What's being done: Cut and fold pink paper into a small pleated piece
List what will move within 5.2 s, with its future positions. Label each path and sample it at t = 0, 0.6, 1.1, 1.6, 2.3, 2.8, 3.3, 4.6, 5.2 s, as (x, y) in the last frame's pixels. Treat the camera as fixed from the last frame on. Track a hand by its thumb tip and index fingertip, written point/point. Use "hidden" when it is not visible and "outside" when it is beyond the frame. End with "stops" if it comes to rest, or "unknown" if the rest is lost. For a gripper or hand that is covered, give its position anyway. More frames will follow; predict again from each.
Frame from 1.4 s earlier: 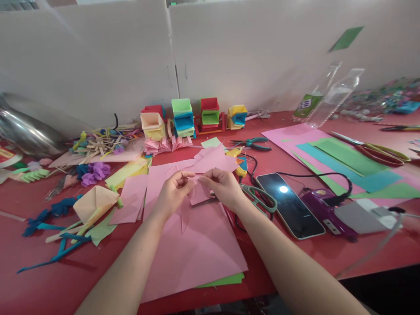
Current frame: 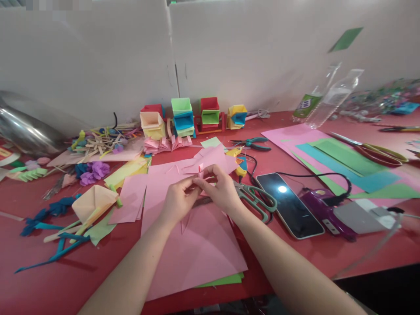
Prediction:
small folded pink paper piece: (200, 176) (198, 177) (190, 177) (196, 176) (194, 177) (195, 175) (193, 179) (187, 177) (187, 179)
left hand: (203, 185)/(208, 182) (201, 182)/(203, 169) (198, 183)/(188, 163) (200, 188)/(193, 167) (201, 186)/(199, 170) (198, 178)/(195, 168) (190, 172)/(196, 173) (187, 176)/(188, 173) (188, 176)/(189, 171)
right hand: (196, 178)/(202, 177) (198, 176)/(202, 175) (197, 179)/(193, 178) (207, 181)/(193, 167) (206, 178)/(194, 168) (206, 179)/(192, 174) (207, 182)/(189, 173) (193, 183)/(187, 174) (188, 185)/(183, 176)

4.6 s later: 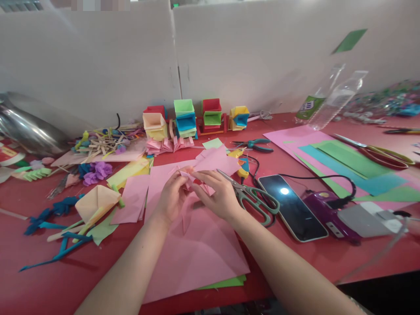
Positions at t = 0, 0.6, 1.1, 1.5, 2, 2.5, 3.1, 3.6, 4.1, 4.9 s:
small folded pink paper piece: (189, 179) (189, 180) (196, 173) (197, 176) (197, 174) (197, 176) stops
left hand: (189, 177)/(190, 174) (190, 177)/(191, 172) (193, 175)/(191, 165) (191, 179)/(192, 171) (189, 176)/(190, 172) (191, 176)/(190, 175) (193, 178)/(193, 179) (196, 180)/(194, 180) (194, 179)/(193, 180) (194, 178)/(190, 171)
right hand: (195, 184)/(189, 176) (190, 187)/(185, 177) (202, 177)/(196, 169) (204, 176)/(205, 156) (202, 176)/(206, 177) (202, 176)/(206, 178) (204, 175)/(207, 177) (204, 176)/(205, 178) (202, 177)/(202, 175) (204, 174)/(201, 171)

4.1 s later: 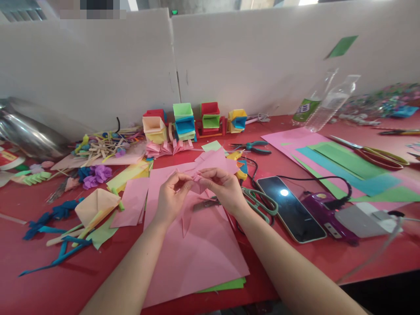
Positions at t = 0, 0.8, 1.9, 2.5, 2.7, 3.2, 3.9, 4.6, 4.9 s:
left hand: (193, 181)/(192, 182) (193, 180)/(189, 174) (194, 181)/(193, 181) (194, 180)/(193, 176) (185, 176)/(182, 175) (190, 178)/(189, 176) (189, 179)/(185, 171) (197, 183)/(193, 184) (194, 180)/(189, 170)
right hand: (200, 179)/(201, 177) (203, 177)/(200, 174) (201, 178)/(199, 175) (203, 177)/(201, 174) (202, 177)/(202, 169) (205, 175)/(207, 174) (203, 176)/(204, 176) (208, 171)/(206, 166) (205, 175)/(206, 178)

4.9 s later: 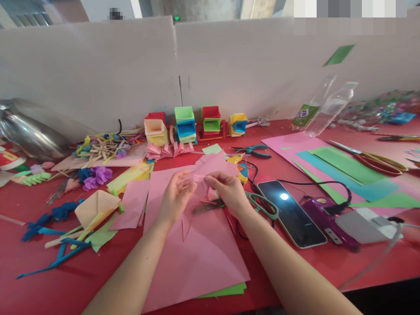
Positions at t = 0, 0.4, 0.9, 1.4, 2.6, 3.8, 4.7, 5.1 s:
left hand: (195, 183)/(190, 173) (199, 187)/(201, 183) (199, 187)/(200, 184) (196, 186)/(194, 180) (195, 185)/(198, 186) (195, 186)/(195, 187) stops
right hand: (206, 178)/(207, 181) (201, 183)/(199, 183) (203, 181)/(203, 184) (202, 181)/(200, 172) (202, 182)/(205, 183) stops

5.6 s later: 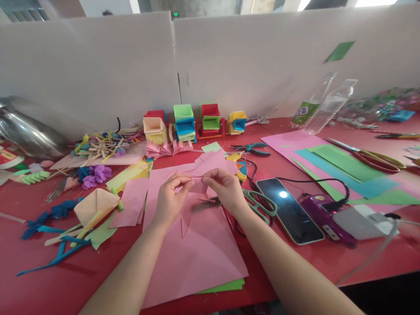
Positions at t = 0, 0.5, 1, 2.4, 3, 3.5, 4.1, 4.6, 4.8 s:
left hand: (193, 182)/(194, 183) (190, 178)/(187, 178) (194, 184)/(195, 183) (200, 189)/(200, 189) (198, 184)/(197, 185) (192, 180)/(189, 181) (190, 178)/(188, 185) stops
right hand: (203, 178)/(205, 179) (204, 177)/(207, 179) (204, 181)/(206, 182) (204, 177)/(206, 175) (200, 181)/(202, 176) (201, 181)/(202, 182) (203, 180)/(202, 185) (203, 187)/(200, 189) (203, 186)/(200, 189)

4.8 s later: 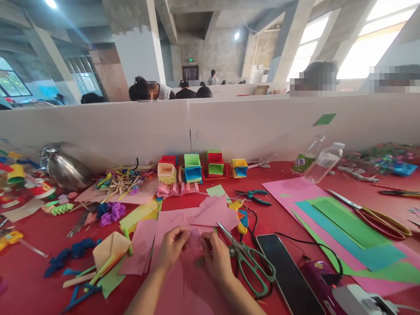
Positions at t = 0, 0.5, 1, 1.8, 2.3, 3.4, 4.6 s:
small folded pink paper piece: (194, 238) (195, 240) (197, 249) (196, 244) (199, 245) (201, 246) (195, 253)
left hand: (191, 231)/(189, 240) (193, 236)/(190, 243) (194, 242)/(192, 248) (192, 240)/(191, 245) (193, 240)/(190, 247) (199, 244)/(199, 247) (194, 240)/(194, 244)
right hand: (203, 242)/(200, 244) (204, 232)/(203, 238) (204, 239)/(204, 243) (205, 240)/(206, 243) (206, 245)/(206, 250) (206, 242)/(203, 244) (200, 245)/(200, 252)

